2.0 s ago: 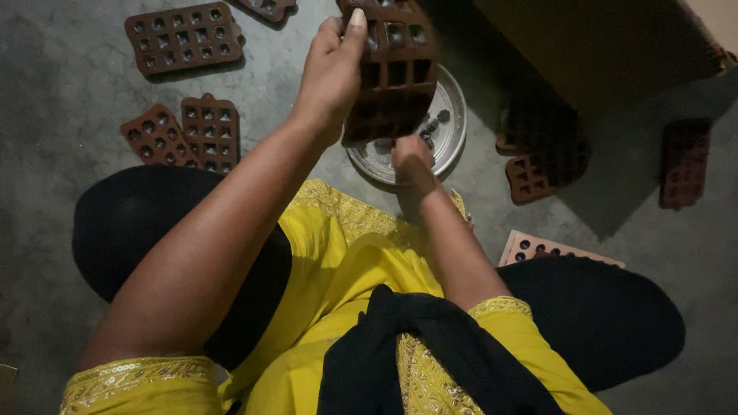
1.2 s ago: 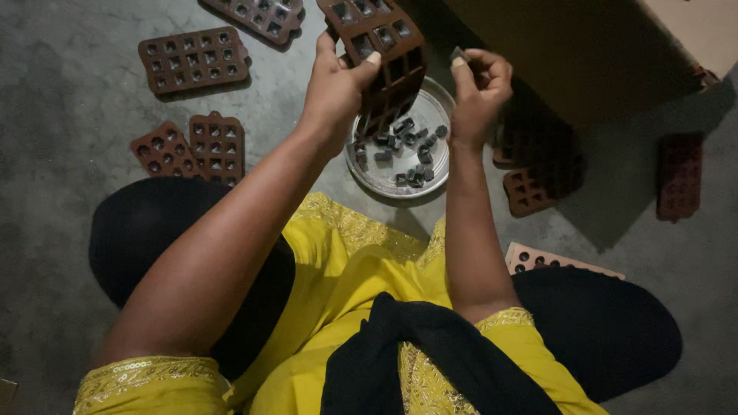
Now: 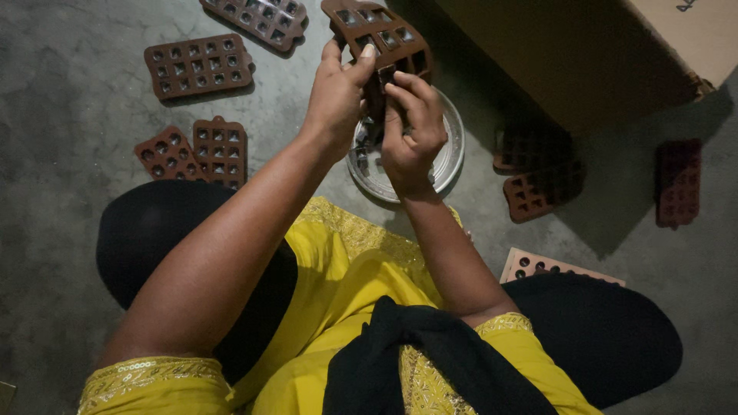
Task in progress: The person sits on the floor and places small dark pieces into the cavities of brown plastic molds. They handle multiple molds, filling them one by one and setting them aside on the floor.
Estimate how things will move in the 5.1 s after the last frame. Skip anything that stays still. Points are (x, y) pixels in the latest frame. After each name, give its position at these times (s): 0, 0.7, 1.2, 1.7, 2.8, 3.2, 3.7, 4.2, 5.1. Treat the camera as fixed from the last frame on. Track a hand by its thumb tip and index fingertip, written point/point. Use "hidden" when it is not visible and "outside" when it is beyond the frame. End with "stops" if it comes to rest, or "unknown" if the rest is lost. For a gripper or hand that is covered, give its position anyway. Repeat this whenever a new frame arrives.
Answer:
brown silicone mold with square cavities: (382, 52) (371, 63) (391, 79) (388, 71) (459, 109) (444, 109) (447, 71) (450, 69) (460, 70)
small dark piece: hidden hidden hidden hidden hidden (533, 133) (452, 73) (458, 64) hidden
left hand: (368, 50)/(362, 38) (372, 71)/(359, 49) (369, 50)/(371, 45) (355, 48)/(356, 37) (437, 100)/(438, 63) (436, 113)/(440, 83) (441, 74)/(453, 61) (446, 62)/(457, 55) (450, 70)/(463, 60)
right hand: (391, 101)/(390, 86) (414, 98)/(403, 74) (396, 151)/(398, 142) (385, 164)/(383, 154) (442, 158)/(444, 145) (525, 152)/(543, 116) (465, 107)/(466, 59) (468, 96)/(465, 68) (473, 115)/(469, 65)

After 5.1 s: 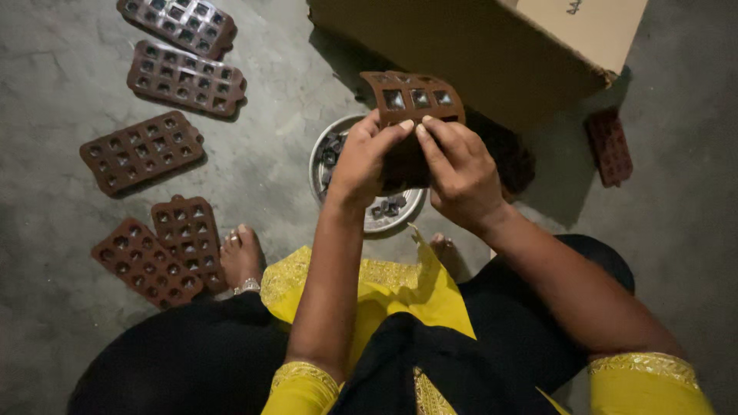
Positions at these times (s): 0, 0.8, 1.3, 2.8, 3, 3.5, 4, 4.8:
brown silicone mold with square cavities: (413, 121) (390, 137) (379, 129) (407, 127) (409, 123) (408, 118) (414, 117) (379, 125)
left hand: (405, 125)/(413, 110) (362, 105)/(369, 106) (351, 109)/(359, 101) (390, 111)/(397, 103) (393, 111)/(400, 101) (395, 111)/(399, 96) (405, 118)/(409, 101) (359, 95)/(364, 96)
right hand: (435, 159)/(423, 126) (404, 190)/(401, 186) (372, 205)/(369, 195) (447, 133)/(459, 103) (449, 132)/(460, 101) (455, 124)/(455, 88) (442, 120)/(450, 92) (403, 187)/(404, 176)

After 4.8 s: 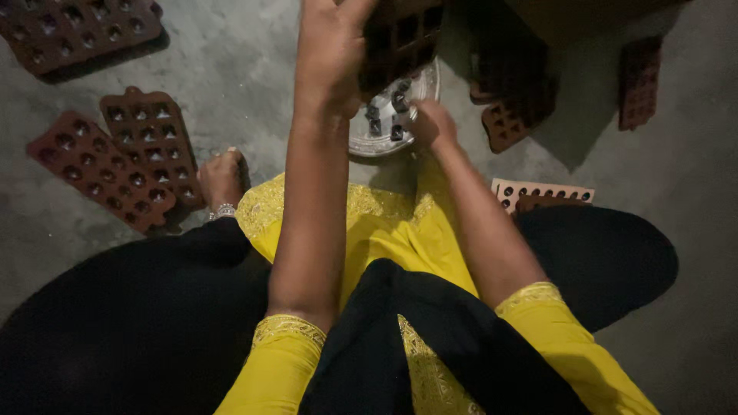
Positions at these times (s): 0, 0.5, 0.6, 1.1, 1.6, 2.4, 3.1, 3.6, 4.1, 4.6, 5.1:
brown silicone mold with square cavities: (401, 32) (417, 31) (420, 27) (428, 7) outside outside outside outside (386, 9) outside (406, 1)
left hand: outside outside outside outside outside outside/(415, 20) (402, 2)/(408, 10) outside (360, 11)/(363, 4) (358, 20)/outside (395, 36)/outside
right hand: (409, 119)/(411, 106) (391, 134)/(394, 130) (387, 124)/(396, 117) (509, 9)/(522, 2) (421, 37)/(446, 31) (422, 38)/(445, 34) (404, 41)/(419, 25) (466, 10)/outside (378, 133)/(375, 119) (378, 106)/(382, 83) (447, 36)/outside

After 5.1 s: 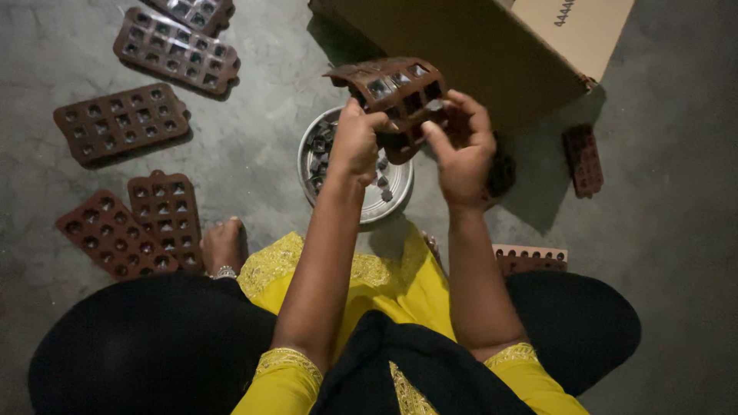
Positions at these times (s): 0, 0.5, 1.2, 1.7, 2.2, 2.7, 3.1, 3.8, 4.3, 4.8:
brown silicone mold with square cavities: (400, 98) (421, 100) (410, 103) (395, 105) (380, 98) (382, 95) (385, 95) (406, 108) stops
left hand: (390, 123)/(386, 90) (414, 125)/(412, 95) (399, 123)/(397, 96) (395, 118)/(395, 95) (374, 102)/(370, 85) (375, 102)/(372, 85) (385, 108)/(374, 81) (401, 117)/(393, 91) stops
right hand: (432, 126)/(451, 99) (434, 132)/(450, 116) (426, 133)/(423, 118) (430, 142)/(417, 115) (362, 184)/(365, 173) (374, 185)/(377, 180) (457, 108)/(481, 88) (447, 106)/(458, 91) (443, 104)/(433, 97) (435, 108)/(434, 100)

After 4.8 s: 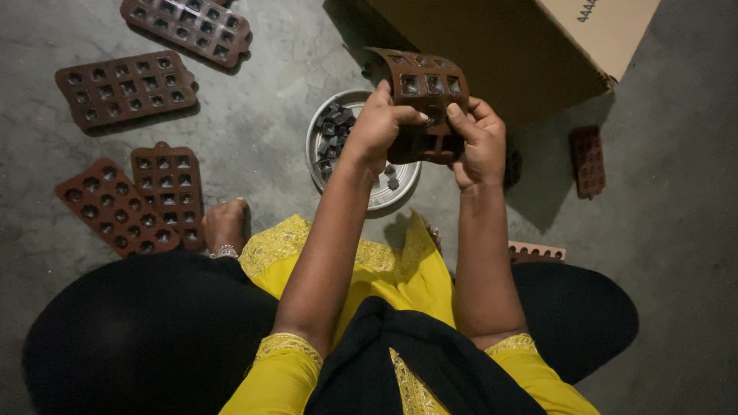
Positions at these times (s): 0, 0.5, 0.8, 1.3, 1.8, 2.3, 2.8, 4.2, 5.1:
brown silicone mold with square cavities: (427, 104) (422, 104) (413, 99) (391, 89) (387, 89) (389, 89) (399, 96) (393, 76) (379, 79)
left hand: (420, 116)/(415, 85) (414, 113)/(413, 85) (407, 106)/(401, 79) (383, 94)/(376, 72) (378, 90)/(371, 75) (380, 92)/(374, 73) (387, 97)/(383, 72) (387, 90)/(377, 59) (370, 92)/(363, 64)
right hand: (454, 106)/(453, 98) (449, 110)/(454, 95) (454, 104)/(439, 98) (367, 184)/(368, 177) (449, 106)/(457, 103) (450, 109)/(452, 103) (430, 112)/(416, 115) (451, 89)/(429, 88) (368, 164)/(368, 157)

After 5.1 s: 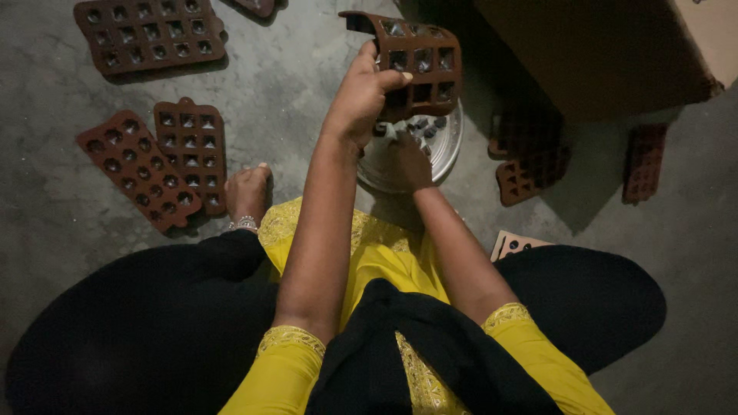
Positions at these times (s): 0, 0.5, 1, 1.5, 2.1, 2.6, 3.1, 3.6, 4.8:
brown silicone mold with square cavities: (415, 62) (416, 62) (418, 60) (420, 66) (422, 62) (412, 63) (409, 56) (420, 55) (436, 52)
left hand: (404, 76)/(399, 46) (403, 74)/(397, 43) (410, 75)/(402, 42) (416, 79)/(409, 51) (417, 78)/(409, 48) (410, 74)/(402, 50) (407, 67)/(398, 46) (409, 55)/(408, 44) (426, 54)/(436, 53)
right hand: (392, 152)/(392, 145) (385, 164)/(394, 154) (447, 111)/(462, 90) (432, 114)/(441, 89) (428, 112)/(429, 96) (431, 127)/(419, 92) (446, 105)/(440, 80) (385, 149)/(395, 130) (432, 97)/(447, 64)

